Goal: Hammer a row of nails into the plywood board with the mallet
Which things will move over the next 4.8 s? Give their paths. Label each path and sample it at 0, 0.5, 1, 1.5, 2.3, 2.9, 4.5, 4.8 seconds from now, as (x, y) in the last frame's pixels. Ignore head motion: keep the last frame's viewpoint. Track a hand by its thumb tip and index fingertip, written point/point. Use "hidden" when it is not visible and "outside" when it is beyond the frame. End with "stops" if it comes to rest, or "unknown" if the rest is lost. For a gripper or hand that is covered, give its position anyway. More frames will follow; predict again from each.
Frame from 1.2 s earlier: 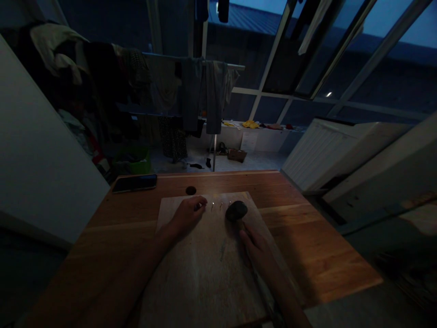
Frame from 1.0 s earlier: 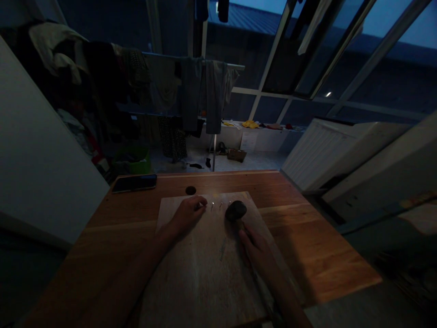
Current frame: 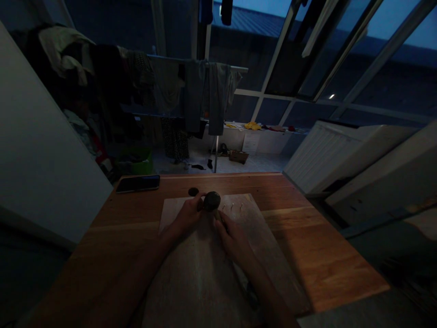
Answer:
black-headed mallet: (224, 229) (248, 242) (248, 242) (248, 241) (249, 242) (227, 228) (242, 246) (241, 246)
steel nail: hidden hidden hidden (219, 219) (199, 208) stops
steel nail: hidden hidden hidden hidden (219, 250) hidden hidden (193, 200)
left hand: (205, 209)/(209, 198) (225, 246)/(233, 248) (221, 248)/(225, 247) (212, 228)/(220, 225) (199, 209)/(199, 208) (200, 209)/(202, 204) (205, 236)/(210, 239) (192, 204)/(196, 200)
right hand: (217, 220)/(212, 211) (241, 234)/(235, 226) (241, 233)/(236, 226) (241, 233)/(237, 224) (242, 233)/(238, 226) (219, 220)/(214, 211) (235, 236)/(231, 228) (235, 237)/(232, 228)

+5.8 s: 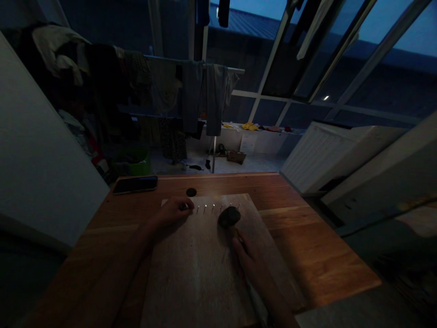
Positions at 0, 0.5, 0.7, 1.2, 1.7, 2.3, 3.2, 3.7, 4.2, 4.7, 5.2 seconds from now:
black-headed mallet: (239, 244) (238, 244) (229, 240) (205, 230) (226, 239) (251, 249) (251, 250) (250, 250) (232, 239) (199, 231) (224, 244)
steel nail: (223, 256) hidden hidden hidden hidden hidden (182, 206) (182, 209) stops
left hand: (191, 211)/(193, 209) (192, 209)/(193, 206) (192, 210)/(193, 205) (190, 210)/(192, 206) (193, 209)/(191, 202) (218, 261)/(221, 258) (181, 209)/(183, 205) (181, 213)/(183, 211) (182, 211)/(183, 212) (182, 212)/(185, 212) (184, 213)/(184, 203)
right hand: (233, 236)/(229, 228) (233, 236)/(230, 228) (223, 231)/(219, 224) (197, 221)/(193, 213) unknown

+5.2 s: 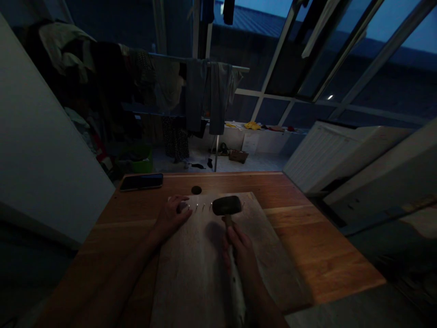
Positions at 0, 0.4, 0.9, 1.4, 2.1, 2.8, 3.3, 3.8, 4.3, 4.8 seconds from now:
black-headed mallet: (231, 241) (249, 254) (270, 248) stops
plywood board: (218, 254) (218, 254) (225, 254) (285, 238) (236, 253) (229, 250) stops
left hand: (190, 210)/(189, 201) (184, 211)/(184, 203) (188, 248)/(188, 235) (264, 255)/(261, 238) (193, 261)/(196, 255) (202, 206)/(198, 200) (207, 203)/(204, 196) (210, 205)/(212, 204) (218, 205)/(220, 205) (223, 213)/(224, 211)
right hand: (226, 225)/(221, 230) (249, 251)/(245, 245) (288, 276)/(277, 255) (351, 256)/(343, 246) (304, 276)/(294, 252) (279, 248)/(261, 241) (250, 200)/(242, 193) (241, 201)/(235, 198) (234, 202)/(227, 202) (231, 208)/(225, 212)

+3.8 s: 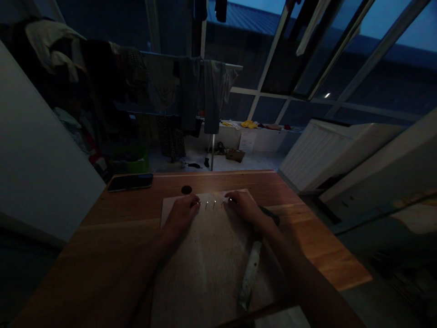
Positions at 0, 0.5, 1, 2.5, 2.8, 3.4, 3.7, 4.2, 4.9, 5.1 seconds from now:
plywood board: (215, 249) (215, 249) (215, 249) (143, 254) (135, 256) stops
left hand: (198, 205)/(201, 204) (206, 205)/(209, 205) (211, 213)/(212, 211) (91, 253)/(95, 245) (84, 231)/(84, 229) (132, 191)/(134, 174) (133, 190)/(134, 171) (133, 190)/(134, 170) (125, 192)/(122, 179) (109, 209)/(101, 202)
right hand: (231, 201)/(224, 197) (223, 201)/(216, 201) (219, 208)/(214, 211) (203, 288)/(200, 257) (201, 284)/(196, 259) (203, 282)/(198, 258) (203, 283)/(198, 258) (202, 283)/(197, 258) (200, 284)/(193, 261) (197, 288)/(188, 266)

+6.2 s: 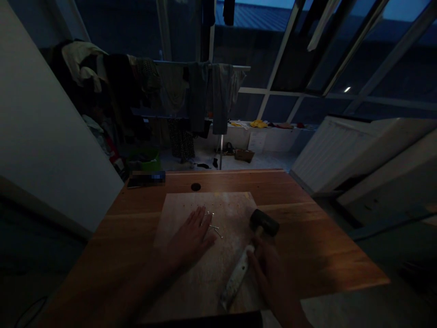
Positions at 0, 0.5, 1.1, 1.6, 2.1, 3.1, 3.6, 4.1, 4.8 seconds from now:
black-headed mallet: (252, 246) (261, 250) (270, 246) (260, 245) (260, 245) (263, 230) (257, 223) (260, 229) (264, 237)
bunch of steel nails: (214, 227) (239, 226) (235, 234) (231, 240) stops
left hand: (214, 238)/(213, 217) (244, 243)/(251, 227) (244, 226)/(241, 222) (237, 202)/(237, 200) (238, 204)/(242, 201) (239, 204)/(241, 200) (237, 204)/(241, 197) (239, 205)/(241, 198) (246, 232)/(240, 228)
right hand: (251, 253)/(251, 238) (257, 245)/(262, 229) (263, 240)/(262, 228) (254, 239)/(251, 231) (254, 238)/(252, 230) (256, 216)/(253, 212) (249, 210)/(244, 204) unknown

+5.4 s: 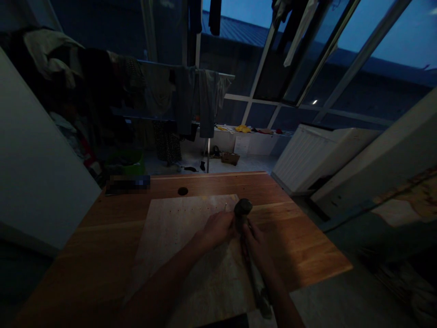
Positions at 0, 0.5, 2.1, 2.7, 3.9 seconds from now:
black-headed mallet: (250, 238) (248, 237) (235, 223) hidden (246, 241)
left hand: (232, 231)/(234, 227) (218, 205)/(221, 202) (216, 207)/(220, 201) (218, 207)/(219, 198) (207, 208)/(211, 206)
right hand: (242, 223)/(237, 223) (242, 223)/(238, 224) (226, 211)/(224, 204) unknown

